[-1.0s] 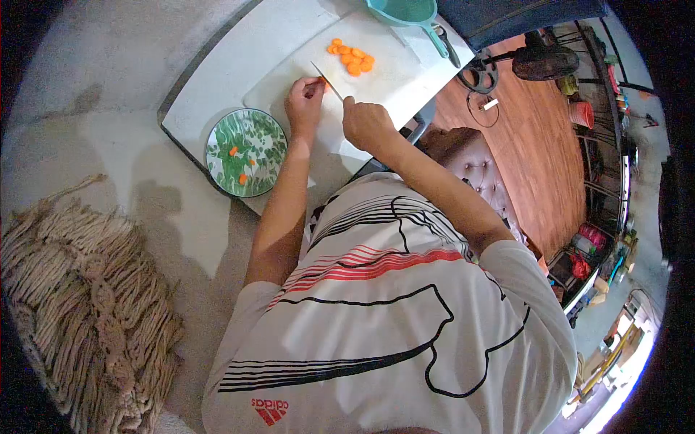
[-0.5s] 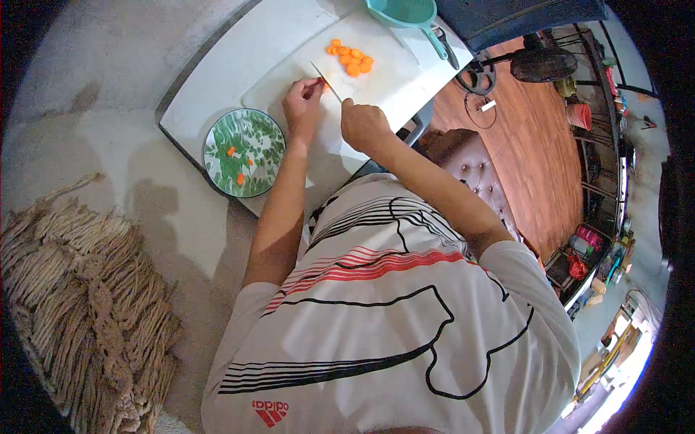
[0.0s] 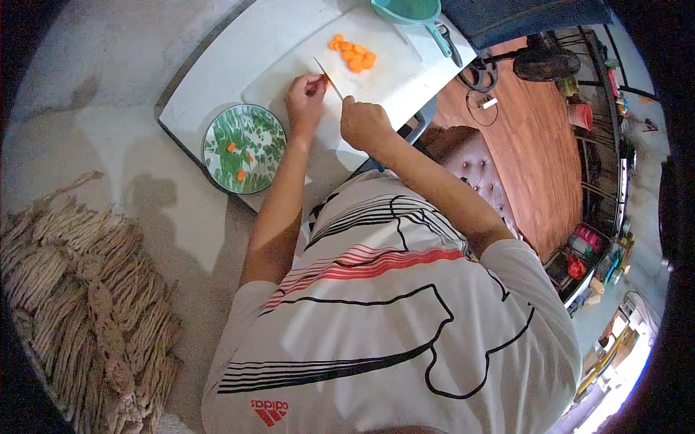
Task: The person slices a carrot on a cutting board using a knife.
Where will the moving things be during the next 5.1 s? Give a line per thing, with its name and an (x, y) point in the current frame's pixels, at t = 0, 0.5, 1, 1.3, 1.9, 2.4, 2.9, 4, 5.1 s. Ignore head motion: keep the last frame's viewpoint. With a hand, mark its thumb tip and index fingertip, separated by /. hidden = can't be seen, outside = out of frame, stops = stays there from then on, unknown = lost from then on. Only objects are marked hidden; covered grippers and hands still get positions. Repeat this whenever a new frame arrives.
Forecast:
kitchen knife: (336, 89) (336, 89) (336, 90) (340, 92) (363, 104) (357, 96) (360, 92) (340, 91) (350, 90)
carrot slice: hidden hidden hidden (337, 79) (343, 77) (334, 65) (337, 58) stops
right hand: (349, 118)/(355, 113) (349, 118)/(355, 113) (348, 117)/(354, 112) (351, 117)/(357, 112) (382, 128)/(386, 122) (375, 119)/(379, 113) (374, 116)/(378, 112) (352, 113)/(359, 108) (360, 115)/(366, 111)

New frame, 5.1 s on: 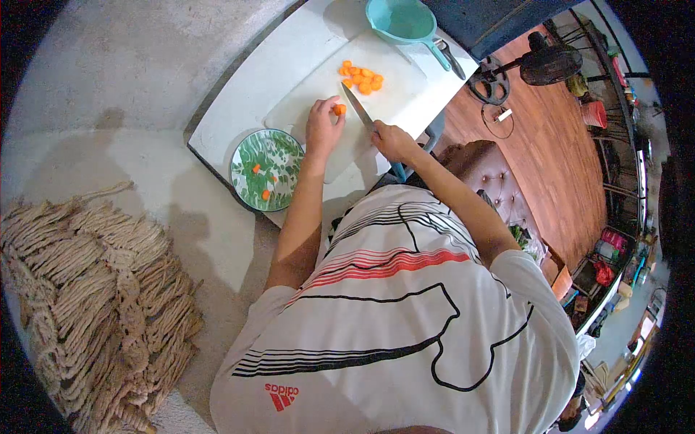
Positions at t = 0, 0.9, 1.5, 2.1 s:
kitchen knife: (362, 112) (348, 105) stops

